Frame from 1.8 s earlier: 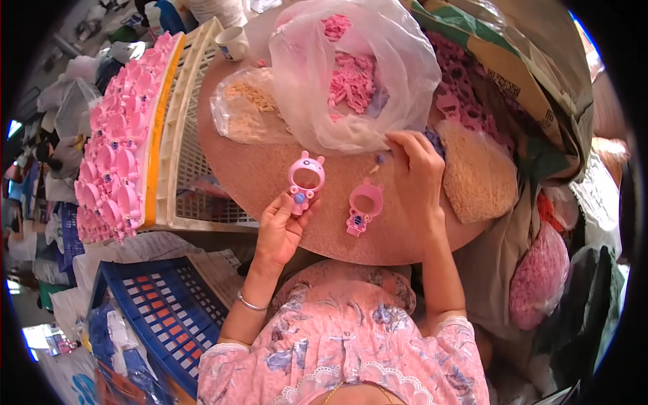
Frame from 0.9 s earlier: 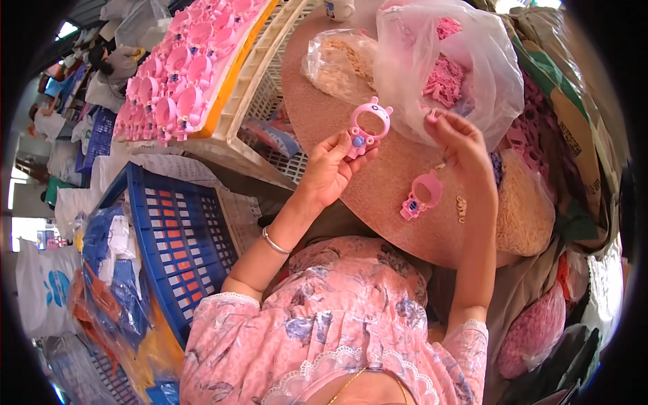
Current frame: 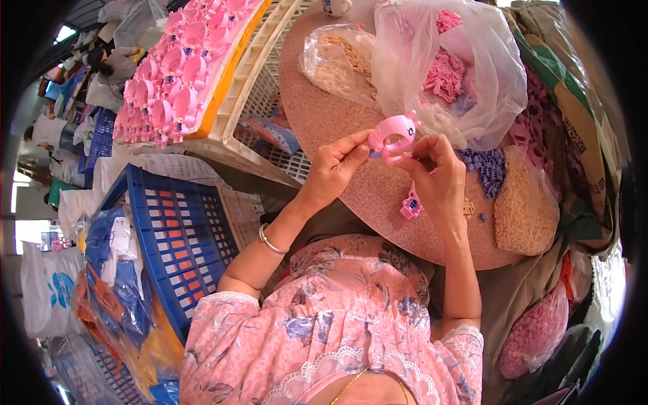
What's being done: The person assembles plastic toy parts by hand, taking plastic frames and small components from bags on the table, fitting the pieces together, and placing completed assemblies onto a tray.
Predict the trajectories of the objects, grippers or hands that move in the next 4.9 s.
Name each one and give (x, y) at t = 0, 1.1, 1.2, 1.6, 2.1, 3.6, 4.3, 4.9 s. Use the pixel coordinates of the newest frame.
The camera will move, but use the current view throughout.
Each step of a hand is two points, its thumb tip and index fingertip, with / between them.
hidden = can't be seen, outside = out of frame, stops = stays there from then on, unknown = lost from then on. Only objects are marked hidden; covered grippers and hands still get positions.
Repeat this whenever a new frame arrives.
pink bunny-shaped toy frame: (390, 138) (362, 121) (368, 122) (374, 126) (385, 131) (147, 34) outside hidden
small pink toy arm: (397, 158) (376, 134) (380, 135) (386, 140) hidden hidden hidden hidden
small pink toy arm: hidden (433, 90) (427, 99) (420, 138) (384, 151) hidden hidden hidden
left hand: (365, 148)/(374, 134) (341, 128)/(354, 123) (347, 125)/(360, 123) (351, 127)/(366, 125) (365, 136)/(375, 130) (149, 36)/(150, 31) outside outside
right hand: (400, 157)/(412, 146) (432, 96)/(432, 86) (428, 105)/(429, 98) (427, 135)/(428, 114) (384, 158)/(387, 144) (497, 176)/(500, 164) (511, 176)/(515, 172) (516, 193)/(523, 188)

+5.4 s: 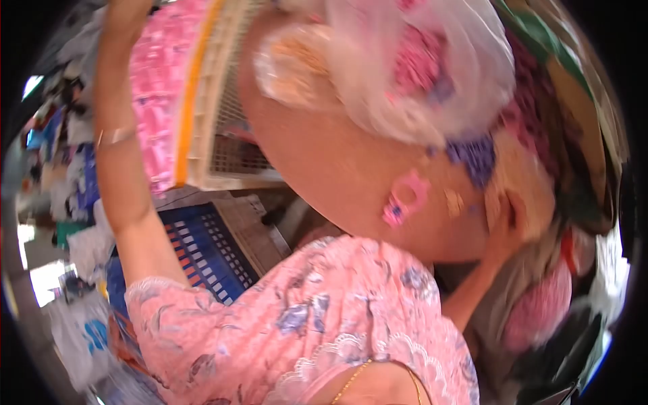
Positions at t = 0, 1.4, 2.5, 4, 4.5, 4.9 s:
pink bunny-shaped toy frame: (405, 198) (385, 181) (374, 175) (375, 174) (389, 187) (392, 193)
small beige plastic clip: hidden hidden hidden (405, 184) (386, 196) (381, 202)
left hand: outside (375, 203)/(364, 187) (366, 196)/(351, 182) (367, 197)/(355, 186) (378, 211)/(367, 195) (380, 216)/(372, 197)
right hand: (504, 201)/(506, 193) (422, 173)/(418, 164) (313, 92)/(311, 91) (409, 187)/(408, 178) (400, 203)/(395, 198) (394, 211)/(387, 208)

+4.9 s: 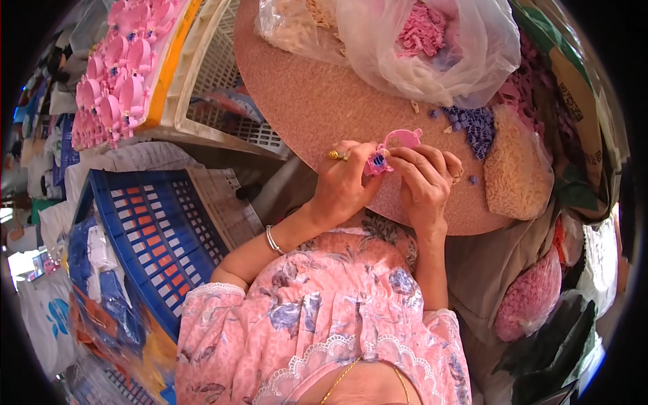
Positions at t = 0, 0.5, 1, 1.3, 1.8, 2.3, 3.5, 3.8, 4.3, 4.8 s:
pink bunny-shaped toy frame: (393, 150) (394, 150) (389, 154) (383, 160) (383, 154) (362, 132) (345, 116) (356, 123) (352, 119) (360, 121)
small pink toy arm: hidden hidden hidden hidden hidden hidden hidden (418, 148) (416, 155) (389, 159)
left hand: (381, 171)/(377, 144) (377, 174)/(375, 157) (373, 174)/(358, 145) (378, 179)/(366, 148) (378, 175)/(369, 143) (358, 164)/(342, 135) (342, 134)/(330, 101) (349, 140)/(348, 105) (334, 123)/(351, 121) (344, 126)/(361, 119)
right hand: (399, 163)/(393, 158) (393, 172)/(384, 161) (429, 157)/(427, 141) (396, 164)/(392, 156) (404, 152)/(396, 141) (448, 119)/(442, 106) (410, 135)/(407, 125) (414, 152)/(416, 142) (436, 155)/(422, 152) (386, 164)/(389, 145)

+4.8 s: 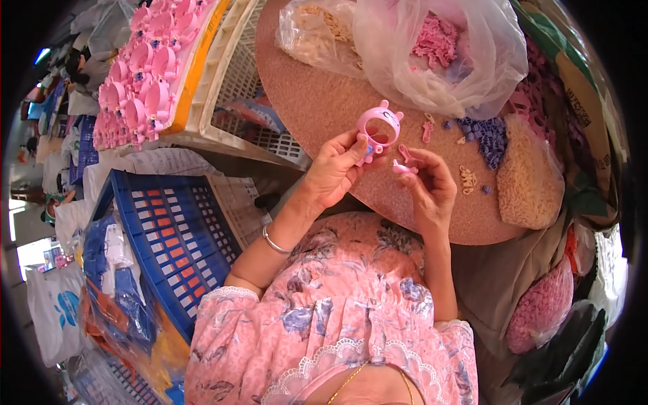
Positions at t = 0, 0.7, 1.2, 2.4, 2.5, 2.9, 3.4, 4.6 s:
pink bunny-shaped toy frame: (377, 132) (390, 149) (352, 122) (378, 144) (376, 140) (329, 123) (72, 105) hidden
small pink toy arm: (404, 168) (396, 168) (364, 132) hidden hidden hidden hidden hidden
small pink toy arm: (405, 153) (405, 152) (405, 152) (373, 157) hidden hidden hidden hidden
left hand: (362, 137)/(378, 131) (381, 166)/(380, 142) (346, 133)/(353, 120) (361, 161)/(367, 136) (363, 162)/(367, 139) (315, 147)/(327, 114) (62, 119)/(73, 103) (122, 51)/(115, 51)
right hand: (401, 173)/(405, 154) (393, 169)/(411, 159) (413, 163)/(415, 149) (385, 159)/(381, 151) (384, 157)/(381, 142) (440, 137)/(452, 125) (435, 154)/(429, 137) (421, 117)/(416, 103)

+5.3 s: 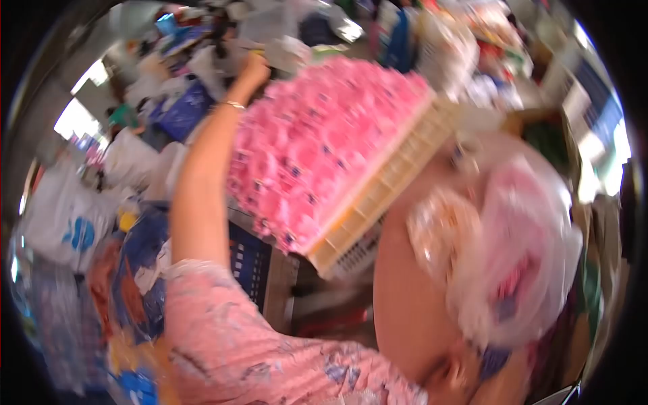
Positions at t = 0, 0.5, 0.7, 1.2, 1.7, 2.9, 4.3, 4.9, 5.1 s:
pink bunny-shaped toy frame: hidden hidden hidden hidden hidden (455, 359) (440, 330) (458, 350) (459, 352)
small blue plastic button: hidden hidden hidden hidden hidden hidden (460, 353) (446, 352) (445, 356)
left hand: (264, 69)/(265, 69) (430, 166)/(458, 173) (445, 299)/(455, 302) (463, 342)/(479, 338) (495, 291)/(514, 284) (433, 350)/(440, 337) (421, 338)/(431, 320) (437, 356)/(458, 344) (438, 357)/(458, 347)
right hand: (454, 356)/(455, 349) (434, 370)/(438, 363) (441, 380)/(446, 373) (463, 397)/(469, 391) (464, 393)/(471, 388) (437, 372)/(458, 362) (458, 358)/(464, 350) (448, 358)/(454, 352) (449, 360)/(457, 353)

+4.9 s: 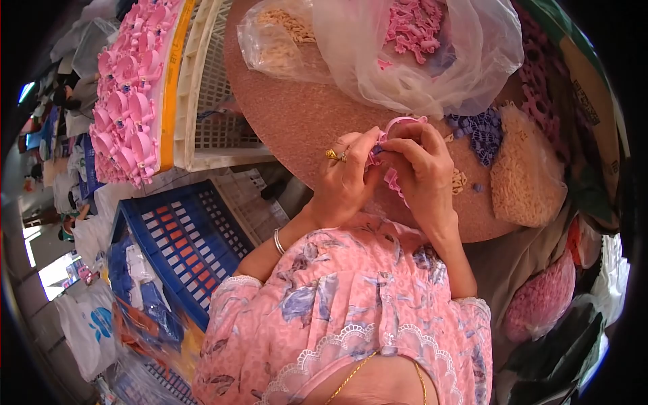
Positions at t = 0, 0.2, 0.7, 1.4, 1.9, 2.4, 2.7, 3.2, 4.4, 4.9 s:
pink bunny-shaped toy frame: (393, 137) (395, 138) (398, 143) (341, 130) (338, 120) stops
pink bunny-shaped toy frame: (397, 184) (397, 184) (397, 184) (397, 184) (397, 184) (404, 166) (402, 165) (407, 173) (413, 158) (413, 158)
small blue plastic button: (377, 150) (378, 154) (382, 157) (332, 145) (331, 135) stops
small blue plastic button: hidden hidden hidden hidden hidden (455, 150) (419, 169) (404, 174) (401, 167) (401, 169)
left hand: (377, 161)/(377, 129) (380, 162)/(379, 131) (382, 168)/(379, 143) (341, 152)/(316, 131) (387, 190)/(383, 149) (384, 179)/(394, 146) (387, 178)/(395, 147) (392, 184)/(404, 154) (391, 177)/(400, 150) (391, 179)/(398, 152)
right hand: (393, 157)/(390, 143) (394, 158)/(395, 142) (394, 155)/(401, 145) (471, 156)/(470, 145) (469, 146)/(467, 135) (455, 154)/(453, 139) (420, 175)/(422, 152) (420, 178)/(423, 166) (407, 179)/(414, 174) (410, 176)/(418, 172)

